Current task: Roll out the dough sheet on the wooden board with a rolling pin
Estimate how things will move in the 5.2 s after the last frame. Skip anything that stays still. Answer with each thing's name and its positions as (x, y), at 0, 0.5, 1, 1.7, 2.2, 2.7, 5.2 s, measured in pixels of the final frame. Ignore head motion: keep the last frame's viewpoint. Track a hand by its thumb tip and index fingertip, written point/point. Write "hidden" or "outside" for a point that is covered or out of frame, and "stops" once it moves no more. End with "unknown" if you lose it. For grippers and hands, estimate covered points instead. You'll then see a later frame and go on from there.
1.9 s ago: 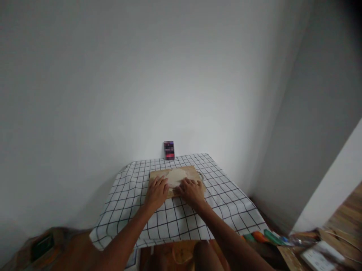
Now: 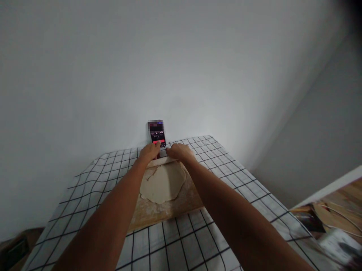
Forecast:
wooden rolling pin: (162, 161) (163, 166) (168, 183) (207, 151) (217, 152) (218, 151) (218, 149)
pale dough sheet: (163, 182) (163, 182) (163, 182) (168, 194) (163, 179) (157, 187) (162, 178)
left hand: (160, 142)/(158, 156) (158, 152)/(156, 157) (160, 180)/(158, 181) (178, 221)/(176, 192) (157, 174)/(157, 175) (159, 173)/(159, 165) (180, 176)/(178, 163)

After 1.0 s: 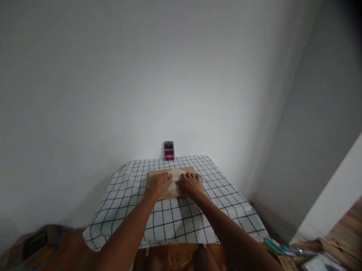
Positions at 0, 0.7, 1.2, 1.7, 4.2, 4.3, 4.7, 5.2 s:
wooden rolling pin: (175, 178) (200, 161) (206, 162) (206, 161) (206, 160) (204, 161) (184, 172) (179, 179)
pale dough sheet: (175, 179) (175, 183) (174, 171) (168, 182) (171, 180) stops
left hand: (171, 175)/(169, 178) (180, 199)/(180, 184) (172, 166)/(171, 169) (171, 172)/(170, 168) (183, 176)/(183, 169) (181, 182)/(181, 174) (159, 172)/(160, 167) (177, 168)/(179, 169)
right hand: (179, 181)/(182, 178) (202, 168)/(204, 176) (207, 166)/(207, 175) (207, 166)/(206, 175) (207, 165)/(207, 175) (205, 166)/(205, 176) (189, 177)/(193, 180) (183, 182)/(186, 185)

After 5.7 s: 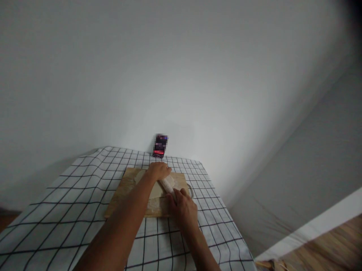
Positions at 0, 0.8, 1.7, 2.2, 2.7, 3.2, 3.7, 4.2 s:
wooden rolling pin: (167, 186) (171, 187) (171, 185) (176, 185) (164, 190) (158, 184) (158, 186) (158, 191)
right hand: (171, 195)/(172, 194) (175, 194)/(172, 196) (176, 193)/(174, 193) (181, 189)/(179, 192) (171, 197)/(172, 193) (172, 175)/(172, 176) (173, 178)/(170, 176) (173, 184)/(171, 182)

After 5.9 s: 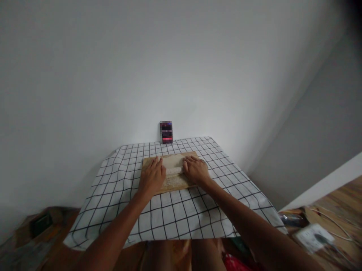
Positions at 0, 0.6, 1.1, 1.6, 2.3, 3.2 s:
wooden rolling pin: (174, 171) (175, 173) (175, 175) (172, 163) stops
left hand: (163, 169)/(162, 161) (163, 169)/(163, 161) (163, 173)/(164, 163) (162, 156)/(162, 156) (164, 161)/(163, 154) (164, 156)/(164, 153)
right hand: (185, 165)/(183, 163) (184, 165)/(182, 162) (184, 168)/(182, 164) (179, 149)/(180, 153) (182, 157)/(182, 158) (180, 153)/(181, 156)

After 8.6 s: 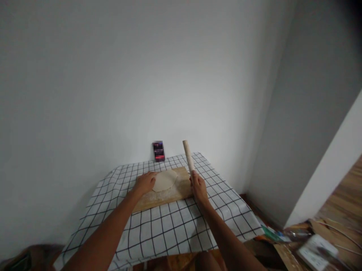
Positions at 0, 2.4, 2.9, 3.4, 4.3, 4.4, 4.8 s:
wooden rolling pin: hidden (157, 197) (162, 195) (164, 194) (165, 193) (166, 193) (159, 198)
left hand: (154, 178)/(157, 173) (157, 177)/(162, 173) (158, 176)/(160, 173) (160, 174)/(163, 171) (162, 173)/(163, 171) (164, 173)/(165, 170) (160, 176)/(164, 173)

